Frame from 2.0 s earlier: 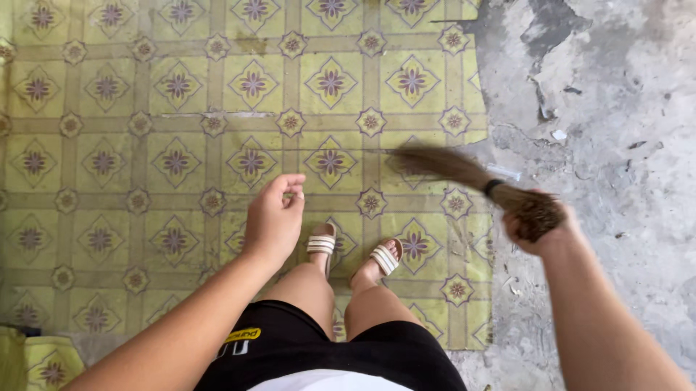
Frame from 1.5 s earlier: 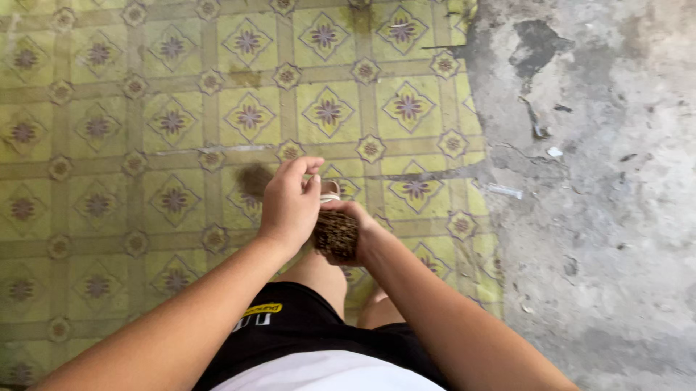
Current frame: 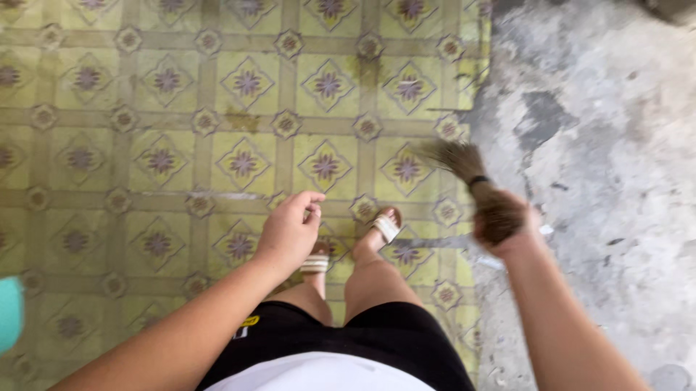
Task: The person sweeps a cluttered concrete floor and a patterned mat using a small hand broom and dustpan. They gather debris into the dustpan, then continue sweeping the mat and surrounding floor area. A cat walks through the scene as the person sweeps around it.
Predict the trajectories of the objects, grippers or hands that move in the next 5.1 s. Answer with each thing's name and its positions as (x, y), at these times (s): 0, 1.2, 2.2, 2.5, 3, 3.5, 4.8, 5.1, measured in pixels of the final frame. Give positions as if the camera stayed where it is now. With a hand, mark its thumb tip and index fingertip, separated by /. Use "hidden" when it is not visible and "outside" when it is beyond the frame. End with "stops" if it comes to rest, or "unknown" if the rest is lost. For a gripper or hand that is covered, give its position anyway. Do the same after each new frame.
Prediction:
brown stick hand broom with black band: (480, 187) (369, 118) (251, 49) (275, 61) (384, 21) (291, 8) outside outside
left hand: (317, 210)/(320, 198) (359, 53)/(365, 44) outside outside outside outside outside outside
right hand: (506, 192)/(486, 204) (388, 132)/(376, 142) (270, 42)/(257, 56) (303, 59)/(297, 62) (397, 22)/(385, 39) (325, 35)/(315, 27) outside outside

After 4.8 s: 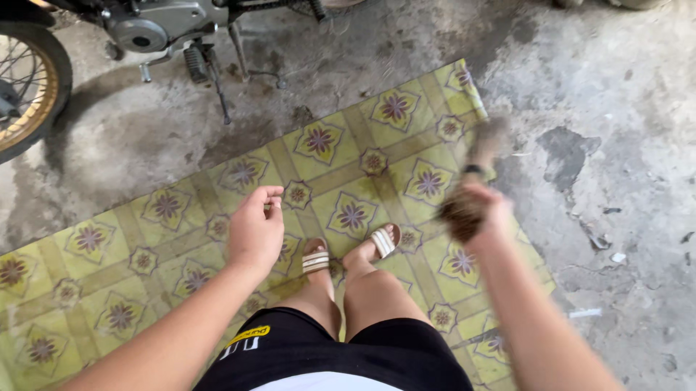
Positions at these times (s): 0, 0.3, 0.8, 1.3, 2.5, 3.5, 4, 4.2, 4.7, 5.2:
brown stick hand broom with black band: (472, 180) (321, 203) (537, 169) (299, 144) (444, 84) (619, 165) (599, 349) (563, 344) outside (637, 340)
left hand: (276, 202)/(278, 190) (297, 176)/(300, 165) (288, 169)/(291, 159) (311, 69)/(315, 62) (329, 18)/(334, 8) (538, 63)/(544, 59) (680, 131)/(684, 137) outside outside outside
right hand: (481, 188)/(472, 192) (347, 191)/(337, 203) (547, 168)/(531, 172) (320, 126)/(310, 137) (479, 99)/(468, 99) (638, 181)/(623, 183) (619, 380)/(598, 351) (580, 351)/(574, 337) outside (655, 340)/(642, 326)

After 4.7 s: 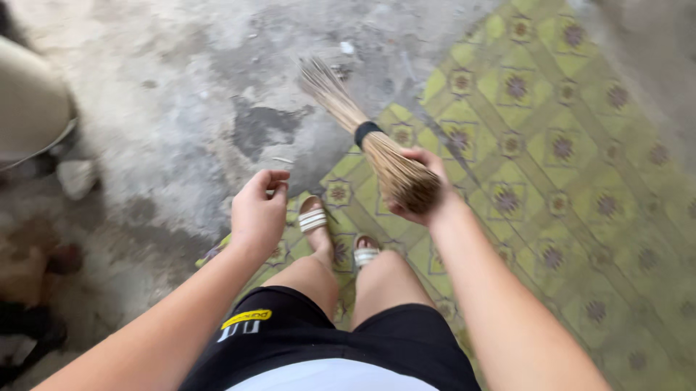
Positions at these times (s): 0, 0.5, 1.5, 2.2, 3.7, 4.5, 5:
brown stick hand broom with black band: (370, 137) (490, 172) (496, 33) outside outside outside outside
left hand: (283, 185)/(286, 176) (359, 119)/(361, 114) outside outside outside outside outside
right hand: (404, 151)/(387, 167) (483, 153)/(471, 161) (490, 38)/(480, 54) outside outside outside outside

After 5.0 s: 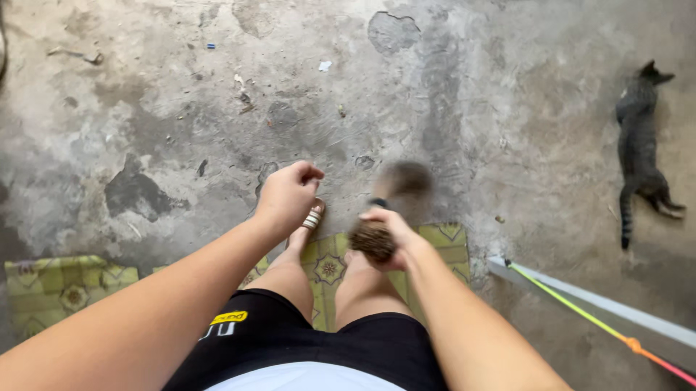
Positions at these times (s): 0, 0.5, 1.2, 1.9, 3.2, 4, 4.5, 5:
brown stick hand broom with black band: (381, 207) (487, 198) (390, 151) (426, 94) outside outside outside outside
left hand: (313, 179)/(319, 174) (358, 187)/(362, 181) (377, 164)/(380, 159) (324, 68)/(328, 67) (478, 3)/(475, 2) outside outside outside
right hand: (372, 216)/(366, 227) (507, 230)/(486, 239) (424, 161)/(409, 178) (420, 89)/(422, 103) outside outside outside outside

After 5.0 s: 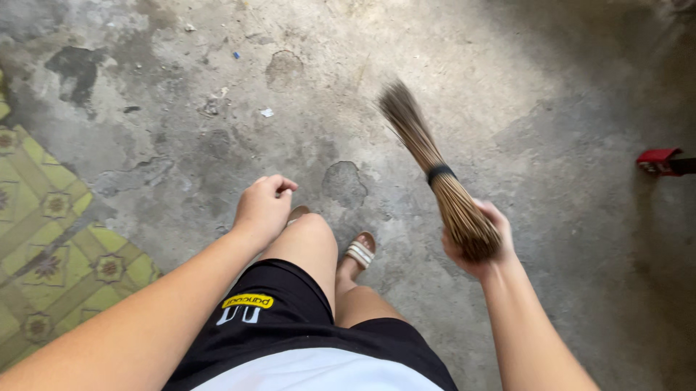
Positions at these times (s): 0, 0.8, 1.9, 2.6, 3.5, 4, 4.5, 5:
brown stick hand broom with black band: (439, 175) (400, 40) (427, 32) (607, 329) (587, 116) (537, 23) (463, 105) (428, 90)
left hand: (287, 190)/(292, 188) (297, 122)/(301, 122) (393, 264)/(389, 258) (562, 344)/(550, 338) (566, 153)/(555, 151) (578, 113)/(569, 111) (488, 162)/(482, 174) (422, 177)/(415, 178)
right hand: (473, 198)/(451, 208) (434, 44)/(417, 62) (443, 21)/(428, 48) (589, 290)/(601, 306) (580, 71)/(596, 96) (559, 33)/(560, 54) (462, 79)/(473, 91) (448, 76)/(457, 95)

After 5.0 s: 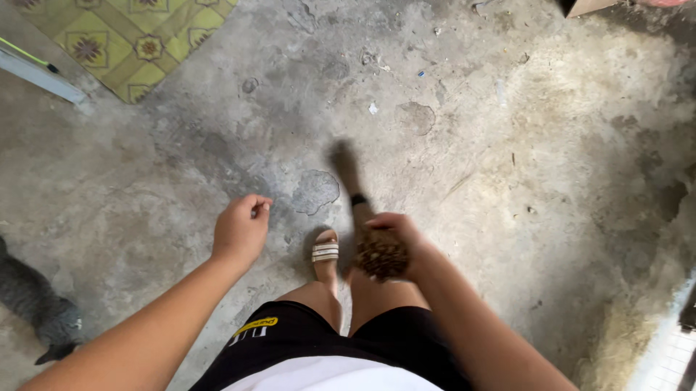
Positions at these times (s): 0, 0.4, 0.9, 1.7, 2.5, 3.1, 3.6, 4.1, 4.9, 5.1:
brown stick hand broom with black band: (361, 205) (350, 183) (392, 129) (383, 67) (372, 31) (268, 15) outside (398, 20) outside outside
left hand: (265, 206)/(267, 204) (257, 190)/(257, 184) (293, 142)/(293, 137) (259, 58)/(262, 55) outside outside outside outside outside outside
right hand: (375, 220)/(365, 239) (378, 172)/(368, 179) (406, 137)/(397, 158) (386, 70)/(376, 90) (381, 34)/(369, 52) (309, 16)/(297, 21) outside/(361, 7) (429, 17)/(407, 28) outside outside

